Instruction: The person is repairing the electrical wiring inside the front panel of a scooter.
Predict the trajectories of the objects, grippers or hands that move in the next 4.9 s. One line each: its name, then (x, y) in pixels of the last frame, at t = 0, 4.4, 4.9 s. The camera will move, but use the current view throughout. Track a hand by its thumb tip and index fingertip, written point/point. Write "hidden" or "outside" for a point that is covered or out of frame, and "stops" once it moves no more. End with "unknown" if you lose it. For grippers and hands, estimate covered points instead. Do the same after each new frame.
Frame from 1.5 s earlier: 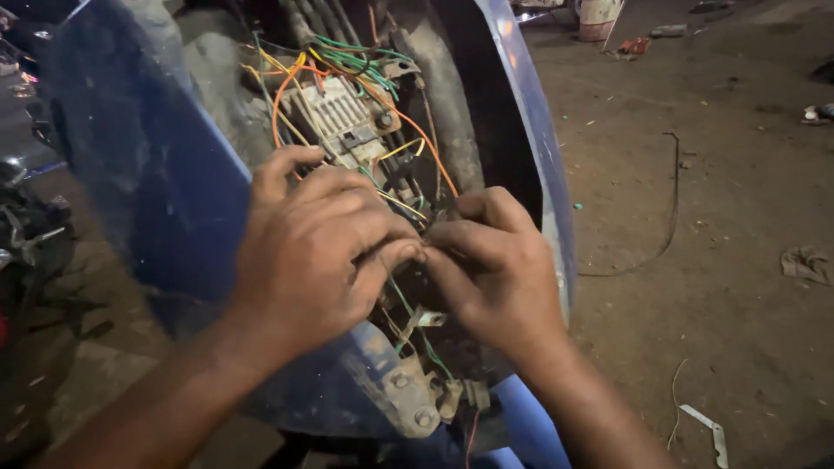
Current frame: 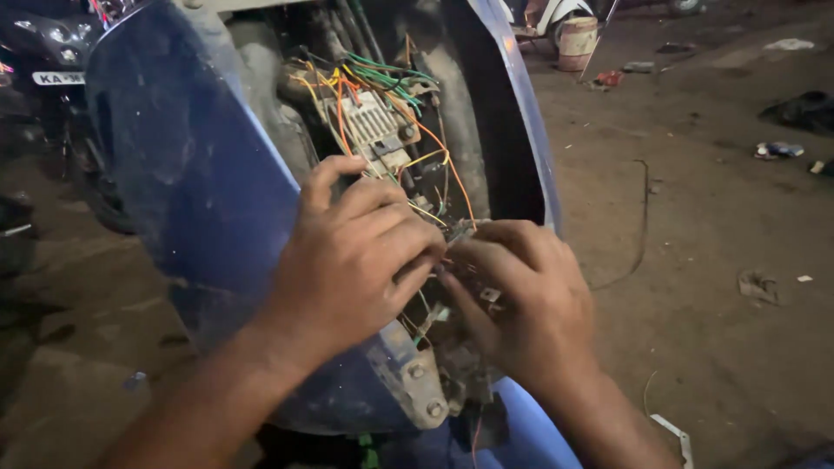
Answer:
bundle of coloured electrical wires: (443, 248) (388, 221) (383, 223)
left hand: (436, 261)/(434, 247) (396, 260)/(402, 259) (399, 260)/(409, 254)

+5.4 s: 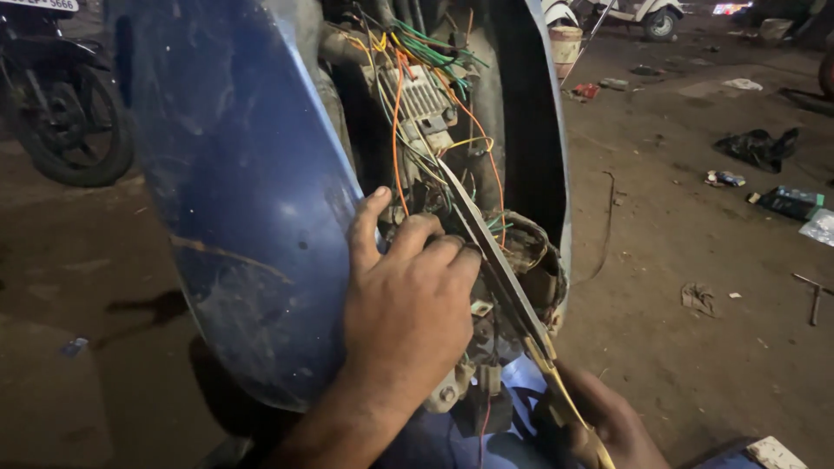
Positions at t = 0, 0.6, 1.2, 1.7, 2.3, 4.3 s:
long scissors with brass handles: (526, 323) (526, 324) (527, 308) (523, 292) (521, 291) hidden
left hand: (459, 267)/(468, 263) (462, 269)/(471, 256) (470, 259)/(467, 255) (458, 246)/(461, 241) (463, 239)/(470, 237) (484, 253)/(476, 245)
right hand: (574, 431)/(556, 374) (575, 431)/(558, 376) (562, 409)/(555, 356) (521, 392)/(554, 315) (519, 389)/(548, 308) unknown

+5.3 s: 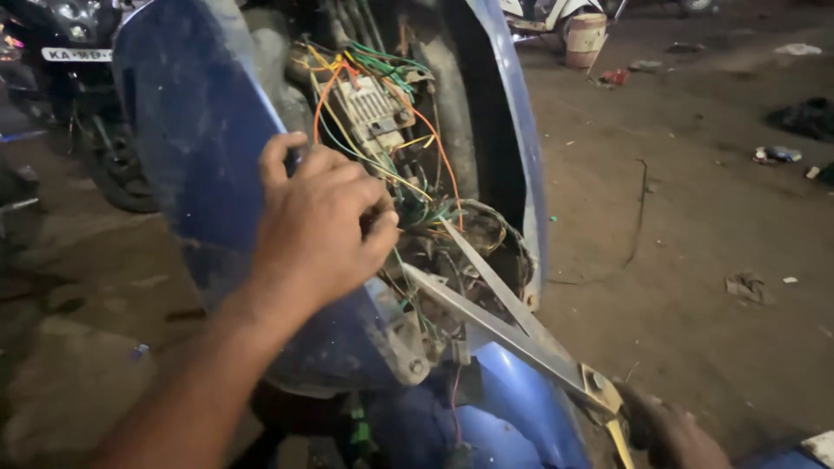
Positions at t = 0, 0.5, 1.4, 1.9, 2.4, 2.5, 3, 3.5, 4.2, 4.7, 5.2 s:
left hand: (390, 214)/(379, 216) (388, 218)/(378, 219) (387, 231)/(379, 225) (381, 226)/(377, 216) (378, 230)/(372, 218) (380, 228)/(374, 215) (385, 216)/(380, 211) (384, 215)/(373, 211) (367, 217)/(401, 194) (369, 236)/(352, 217) (374, 235)/(399, 218)

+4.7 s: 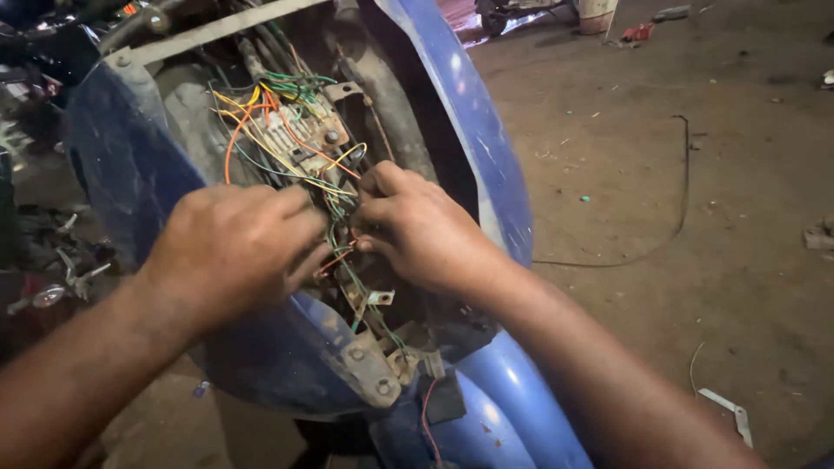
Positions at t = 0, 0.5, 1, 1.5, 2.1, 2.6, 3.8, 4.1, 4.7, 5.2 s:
bundle of coloured electrical wires: (344, 229) (358, 230) (350, 231) (349, 230) (350, 240) (352, 238) (353, 226) (362, 218) stops
left hand: (321, 256)/(299, 238) (323, 255)/(347, 234) (310, 237)/(333, 221) (330, 244)/(335, 223) (348, 247)/(331, 245) (312, 258)/(342, 240) (350, 254)/(326, 243) (343, 225)/(308, 236) (350, 221)/(328, 229) (339, 254)/(327, 243)

